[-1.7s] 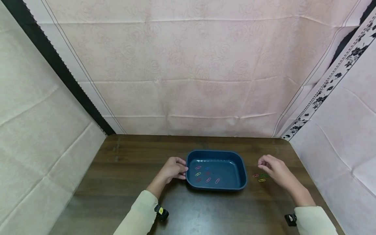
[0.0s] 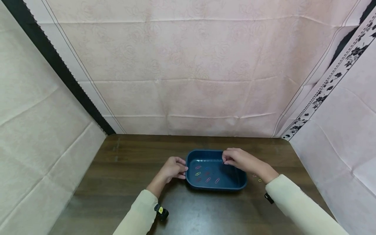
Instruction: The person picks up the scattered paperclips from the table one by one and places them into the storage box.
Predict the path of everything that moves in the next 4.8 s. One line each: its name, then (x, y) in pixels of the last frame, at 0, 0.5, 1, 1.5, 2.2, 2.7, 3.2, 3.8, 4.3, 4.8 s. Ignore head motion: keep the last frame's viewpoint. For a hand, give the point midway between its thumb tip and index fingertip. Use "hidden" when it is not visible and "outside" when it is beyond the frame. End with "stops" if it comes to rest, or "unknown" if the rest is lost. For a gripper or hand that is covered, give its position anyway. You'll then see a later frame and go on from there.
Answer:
red paperclip: (224, 164) (218, 168) (215, 172) stops
right hand: (224, 163) (217, 168) (213, 171) (212, 172) (212, 173) (213, 170) (218, 167) (228, 160) (241, 158) (252, 161)

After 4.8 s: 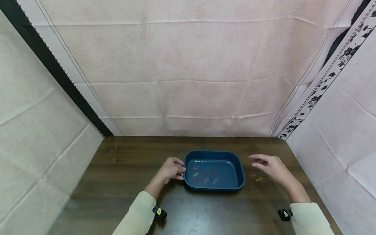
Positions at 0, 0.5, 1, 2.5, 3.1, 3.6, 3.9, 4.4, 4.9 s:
green paperclip: (265, 175) (265, 175) (265, 175) (264, 175) (263, 175) (262, 175) (261, 172) (255, 167) (247, 163)
right hand: (249, 161) (257, 166) (260, 172) (263, 175) (263, 176) (263, 175) (261, 171) (255, 166) (247, 162)

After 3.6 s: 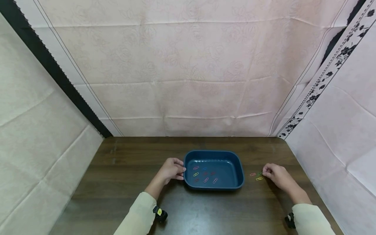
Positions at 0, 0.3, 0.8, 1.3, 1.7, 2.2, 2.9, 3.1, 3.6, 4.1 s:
green paperclip: (262, 174) (261, 172) (255, 166) (246, 162) (238, 159) (227, 158) (217, 162) (216, 163) (212, 167) (212, 169)
right hand: (263, 174) (260, 170) (254, 165) (247, 161) (237, 158) (227, 156) (217, 160) (216, 162) (212, 166) (211, 168)

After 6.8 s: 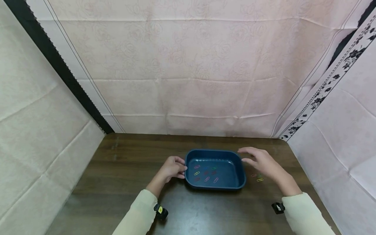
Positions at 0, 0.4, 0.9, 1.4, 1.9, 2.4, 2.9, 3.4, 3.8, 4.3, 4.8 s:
yellow paperclip: (260, 180) (260, 180) (260, 180) (260, 180) (260, 180) (260, 180) (259, 180) (259, 180) (259, 180) (259, 176) (259, 170)
right hand: (239, 156) (251, 156) (258, 165) (258, 173) (260, 180) (259, 181) (259, 180) (259, 180) (259, 181) (259, 177) (259, 170)

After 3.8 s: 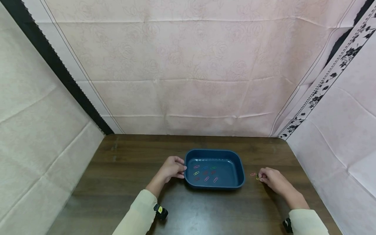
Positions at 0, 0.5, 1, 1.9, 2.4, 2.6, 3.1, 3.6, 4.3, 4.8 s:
yellow paperclip: (258, 179) (258, 175) (258, 169) (243, 165) (233, 165) (230, 167) (224, 171) (222, 176) stops
right hand: (259, 179) (258, 176) (258, 169) (242, 165) (233, 166) (230, 168) (223, 172) (221, 174) (219, 177) (220, 177)

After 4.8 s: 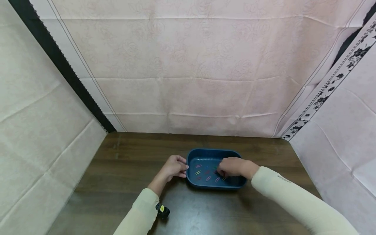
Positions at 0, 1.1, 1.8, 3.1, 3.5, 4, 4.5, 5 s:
right hand: (222, 177) (228, 166) (238, 162) (257, 170) (257, 175) (259, 176) stops

